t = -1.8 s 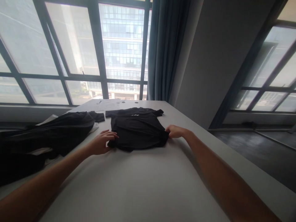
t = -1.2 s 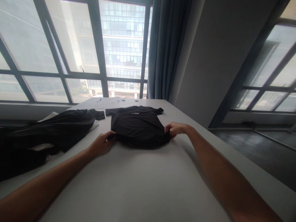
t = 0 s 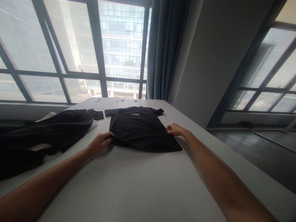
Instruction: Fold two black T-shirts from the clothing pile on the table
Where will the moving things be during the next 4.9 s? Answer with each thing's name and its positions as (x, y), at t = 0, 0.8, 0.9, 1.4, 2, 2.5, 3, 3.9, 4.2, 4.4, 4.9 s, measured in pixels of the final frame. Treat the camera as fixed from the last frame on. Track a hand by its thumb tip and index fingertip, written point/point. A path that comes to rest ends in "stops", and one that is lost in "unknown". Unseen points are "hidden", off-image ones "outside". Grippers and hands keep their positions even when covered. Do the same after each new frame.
black T-shirt with white and yellow print: (138, 128) (141, 133) (141, 133) (141, 136) (140, 141) (138, 140) stops
left hand: (112, 138)/(114, 139) (118, 147)/(121, 137) (117, 148)/(120, 137) (118, 139)/(117, 137) (113, 116)/(110, 115) (110, 115)/(106, 115) (110, 112)/(108, 110) (122, 113)/(115, 111) (124, 115)/(120, 112) (127, 119)/(123, 117) (110, 114)/(104, 115)
right hand: (169, 134)/(167, 134) (167, 131)/(169, 132) (168, 131)/(169, 132) (166, 131)/(171, 133) (165, 119)/(167, 116) (167, 115)/(168, 116) (162, 115)/(162, 115) (160, 117)/(162, 116) (163, 116)/(167, 119) (158, 116)/(162, 114) (160, 116)/(164, 113)

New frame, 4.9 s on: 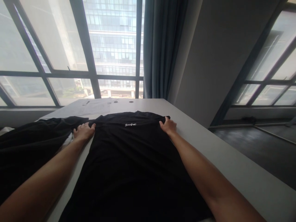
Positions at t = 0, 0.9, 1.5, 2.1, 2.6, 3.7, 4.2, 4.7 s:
black T-shirt with white and yellow print: (131, 156) (134, 154) (142, 153) (143, 155) (136, 153) (136, 157) (135, 156) (137, 154)
right hand: (160, 121)/(165, 117) (161, 121)/(162, 121) (160, 120)/(161, 122) (157, 119)/(159, 114) (123, 118)/(126, 110) (124, 128)/(127, 122) (126, 122)/(129, 118) (125, 127)/(128, 121)

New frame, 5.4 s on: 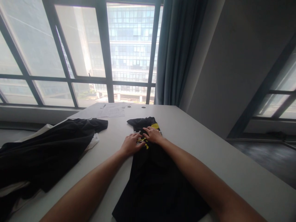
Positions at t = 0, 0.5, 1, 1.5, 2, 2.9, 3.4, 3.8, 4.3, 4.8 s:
right hand: (143, 134)/(143, 128) (133, 128)/(135, 127) (141, 124)/(140, 122) (137, 124)/(137, 123) (140, 122)/(142, 121) (128, 124)/(128, 120) (139, 120)/(142, 120) (138, 117)/(139, 118) (144, 124)/(146, 121) (139, 130)/(141, 127)

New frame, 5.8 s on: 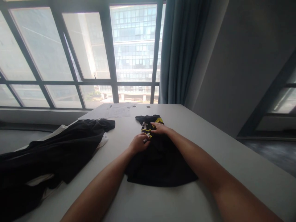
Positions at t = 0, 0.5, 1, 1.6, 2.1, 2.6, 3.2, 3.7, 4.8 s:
black T-shirt with white and yellow print: (155, 150) (157, 152) (161, 165) (166, 177) (166, 180) (165, 176) (162, 170) (164, 180) (159, 188)
left hand: (148, 142)/(150, 141) (146, 154)/(147, 149) (136, 188)/(135, 168) (159, 207)/(161, 192) outside/(165, 206) outside/(161, 198) outside/(155, 187) outside/(150, 209) outside/(139, 203)
right hand: (151, 132)/(150, 123) (173, 151)/(175, 142) (194, 173)/(191, 161) (184, 177)/(182, 166) (176, 200)/(168, 187) (170, 185)/(168, 166) (165, 188)/(166, 167) (187, 203)/(178, 191) outside/(178, 216)

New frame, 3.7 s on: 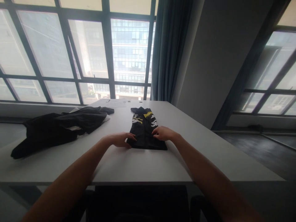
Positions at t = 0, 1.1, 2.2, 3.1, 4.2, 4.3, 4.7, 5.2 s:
black T-shirt with white and yellow print: (144, 128) (141, 129) (142, 127) (142, 130) (142, 130) (142, 129) (141, 135) (141, 139)
left hand: (131, 147)/(136, 141) (130, 141)/(131, 136) (132, 116)/(134, 116) (129, 140)/(128, 125) (138, 139)/(140, 139) (138, 140)/(139, 141) (136, 123)/(136, 125) (136, 119)/(135, 118)
right hand: (155, 137)/(152, 136) (154, 143)/(150, 141) (155, 121)/(150, 124) (156, 131)/(152, 124) (152, 132)/(153, 127) (152, 132)/(154, 128) (145, 121)/(146, 120) (144, 118)/(143, 116)

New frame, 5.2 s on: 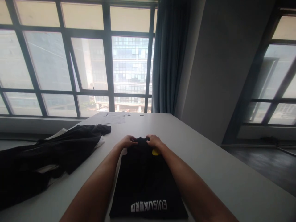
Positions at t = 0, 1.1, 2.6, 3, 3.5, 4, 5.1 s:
black T-shirt with white and yellow print: (144, 173) (143, 171) (144, 156) (143, 148) (145, 150) (143, 148) (144, 158)
left hand: (137, 143)/(136, 141) (132, 141)/(128, 137) (136, 143)/(135, 141) (134, 142)/(133, 136) (129, 166)/(136, 163) (132, 152)/(133, 152) (143, 148)/(143, 144)
right hand: (147, 141)/(145, 137) (150, 139)/(155, 136) (153, 143)/(154, 140) (152, 140)/(152, 135) (168, 157)/(159, 150) (162, 161)/(157, 156) (155, 146)/(151, 139)

